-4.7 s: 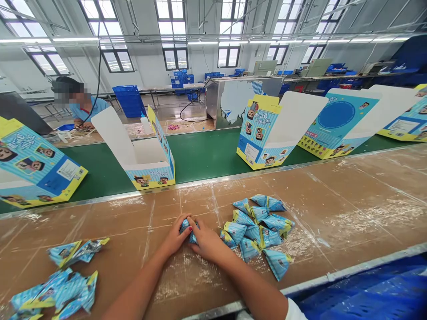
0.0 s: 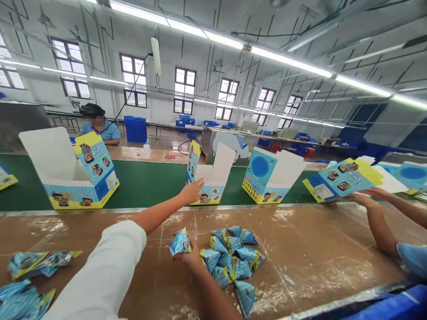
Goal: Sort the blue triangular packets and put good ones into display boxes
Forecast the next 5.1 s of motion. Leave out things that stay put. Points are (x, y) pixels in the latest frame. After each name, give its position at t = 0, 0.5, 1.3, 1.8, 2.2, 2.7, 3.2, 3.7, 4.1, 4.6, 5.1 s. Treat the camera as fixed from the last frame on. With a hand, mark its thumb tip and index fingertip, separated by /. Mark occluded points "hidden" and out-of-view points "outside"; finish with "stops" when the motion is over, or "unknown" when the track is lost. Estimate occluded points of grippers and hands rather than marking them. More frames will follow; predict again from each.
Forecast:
blue triangular packet: (179, 243) (192, 232) hidden hidden hidden hidden hidden hidden hidden hidden hidden
blue triangular packet: (184, 242) (197, 234) hidden hidden hidden hidden hidden hidden hidden hidden hidden
blue triangular packet: (201, 265) (201, 265) (201, 265) (201, 265) (193, 246) (173, 241) (193, 293) (184, 279) (186, 279) (177, 272) (170, 265)
blue triangular packet: (210, 258) (210, 258) (210, 258) (210, 258) (214, 249) (206, 226) (181, 255) (186, 249) (192, 241) (189, 249) (204, 235)
open blue and yellow display box: (208, 179) (208, 180) (196, 179) (189, 178) stops
left hand: (201, 193)/(204, 183) (197, 206)/(199, 197) (188, 210)/(191, 197) (204, 258)/(204, 236) (194, 254)/(192, 233) (177, 249)/(173, 240) (193, 301)/(194, 285) (185, 289)/(187, 283) (191, 292)/(192, 279) (176, 271)/(178, 268) (173, 270)/(177, 269)
right hand: (172, 259)/(178, 234) (186, 242)/(190, 227) (202, 238)/(203, 230) (219, 261)/(219, 250) (214, 255)/(216, 244) (196, 239)/(206, 225) (186, 258)/(182, 245) (184, 259)/(184, 244) (187, 246)/(191, 237) (186, 251)/(189, 247) (200, 235)/(201, 240)

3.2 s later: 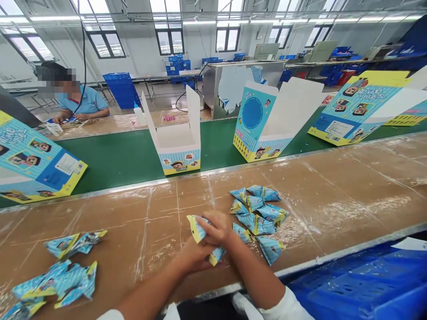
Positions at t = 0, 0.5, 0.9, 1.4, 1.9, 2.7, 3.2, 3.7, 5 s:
blue triangular packet: (216, 255) (205, 248) (207, 248) (196, 246) (189, 240) (168, 223) (184, 229) (180, 225) (217, 199)
blue triangular packet: (198, 227) (202, 222) (208, 213) (205, 221) (220, 205) (226, 203) (201, 223) (195, 221) (221, 195)
open blue and yellow display box: (265, 125) (265, 125) (265, 125) (265, 125) (265, 125) (265, 125) (265, 125) (265, 125) (217, 139)
left hand: (216, 255)/(215, 241) (207, 249)/(209, 243) (214, 251)/(213, 239) (196, 239)/(197, 232) (192, 239)/(197, 233) (171, 221)/(180, 216) (182, 224)/(186, 219) (180, 218)/(185, 217) (207, 166)/(210, 158)
right hand: (204, 225)/(197, 216) (202, 227)/(200, 215) (203, 216)/(206, 207) (203, 221)/(205, 215) (216, 205)/(217, 206) (226, 201)/(227, 208) (202, 217)/(205, 214) (189, 225)/(191, 231) (216, 199)/(216, 198)

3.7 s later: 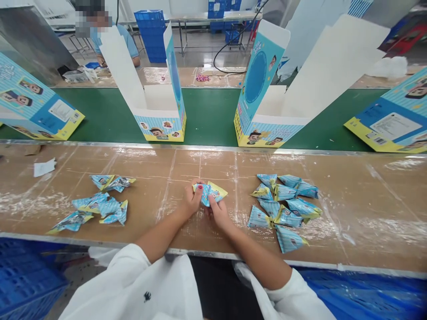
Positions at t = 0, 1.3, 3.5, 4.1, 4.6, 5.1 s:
blue triangular packet: (203, 193) (242, 175) hidden hidden hidden hidden
blue triangular packet: (216, 193) (248, 173) hidden hidden hidden hidden
blue triangular packet: (258, 218) hidden (201, 189) (218, 196) (217, 193) (216, 191)
blue triangular packet: (290, 239) (290, 239) hidden (241, 179) (256, 179) (241, 187)
open blue and yellow display box: (272, 98) (261, 108) (149, 112) stops
left hand: (201, 187)/(205, 187) (238, 140)/(244, 133) (210, 206)/(210, 190) (213, 194)/(212, 184) unknown
right hand: (208, 194)/(208, 200) (241, 177)/(240, 176) unknown

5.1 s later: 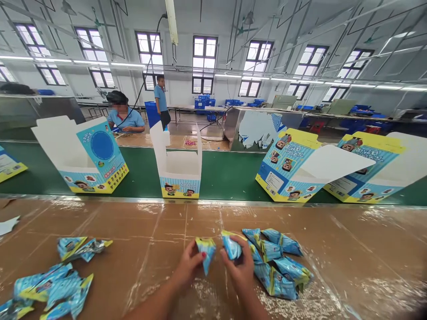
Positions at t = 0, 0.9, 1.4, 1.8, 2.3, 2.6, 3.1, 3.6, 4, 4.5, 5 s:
blue triangular packet: (206, 252) (208, 253) (192, 232) (191, 231) (212, 259) (216, 262) (272, 225) hidden hidden hidden hidden
blue triangular packet: (231, 245) (231, 243) (246, 235) (247, 235) (220, 242) (219, 244) (269, 219) hidden hidden hidden hidden
open blue and yellow display box: (292, 168) (292, 168) (292, 168) (292, 168) (292, 168) (292, 168) (292, 168) (292, 168) (242, 169) (242, 169) (234, 166)
left hand: (202, 248)/(200, 238) (205, 247)/(203, 241) (197, 238)/(193, 238) (194, 235)/(192, 235) (206, 249)/(205, 246) (214, 255)/(209, 247) (216, 253)/(213, 248) stops
right hand: (230, 244)/(239, 236) (231, 242)/(237, 235) (238, 239)/(242, 233) (236, 239)/(239, 232) (221, 245)/(227, 230) (210, 257)/(216, 234) (270, 209)/(264, 209) (255, 170)/(260, 163) (238, 199)/(239, 186) (232, 202)/(229, 189) (247, 198)/(248, 189)

